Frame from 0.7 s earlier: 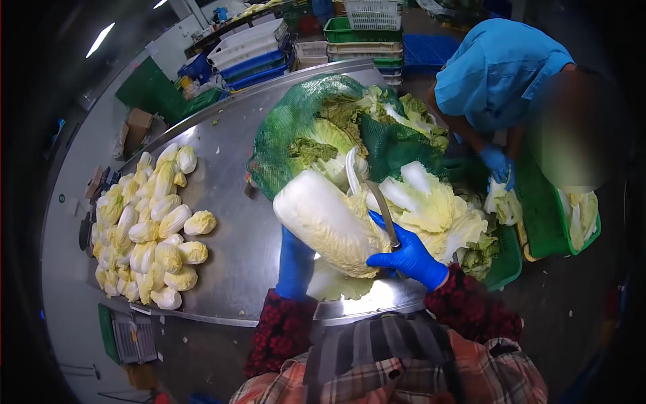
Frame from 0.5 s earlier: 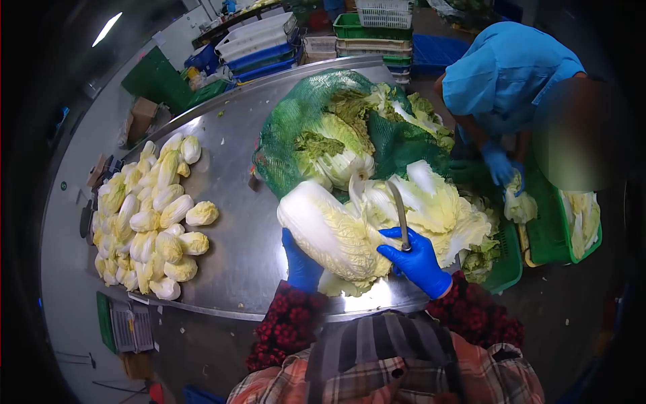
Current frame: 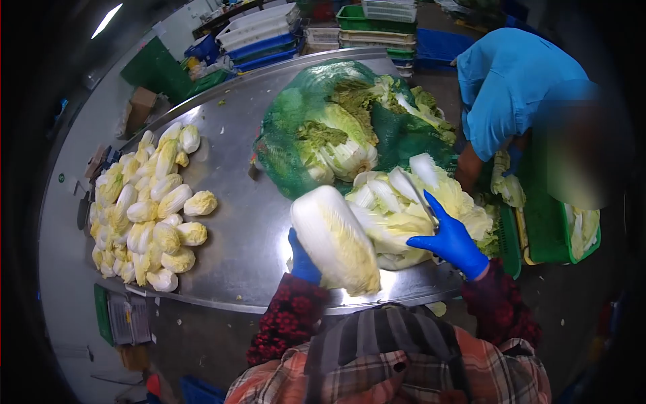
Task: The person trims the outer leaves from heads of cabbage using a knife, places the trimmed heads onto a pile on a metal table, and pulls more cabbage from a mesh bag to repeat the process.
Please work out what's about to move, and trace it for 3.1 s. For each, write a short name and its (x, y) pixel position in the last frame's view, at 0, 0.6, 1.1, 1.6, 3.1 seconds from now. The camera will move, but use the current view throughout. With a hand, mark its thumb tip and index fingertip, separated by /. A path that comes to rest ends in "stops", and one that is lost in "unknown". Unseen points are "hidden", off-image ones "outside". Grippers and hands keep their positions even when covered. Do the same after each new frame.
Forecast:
large pale napa cabbage head: (334, 238) (364, 226) (369, 240) (353, 253) (332, 237)
trimming knife: (421, 200) (397, 207) (394, 206) (396, 196) (428, 196)
left hand: (289, 223)/(321, 206) (377, 256)/(333, 199) (370, 252)/(342, 211) (331, 248)/(336, 218) (300, 228)/(331, 213)
right hand: (413, 242)/(427, 196) (394, 252)/(395, 195) (391, 251)/(395, 196) (404, 236)/(393, 198) (414, 214)/(412, 194)

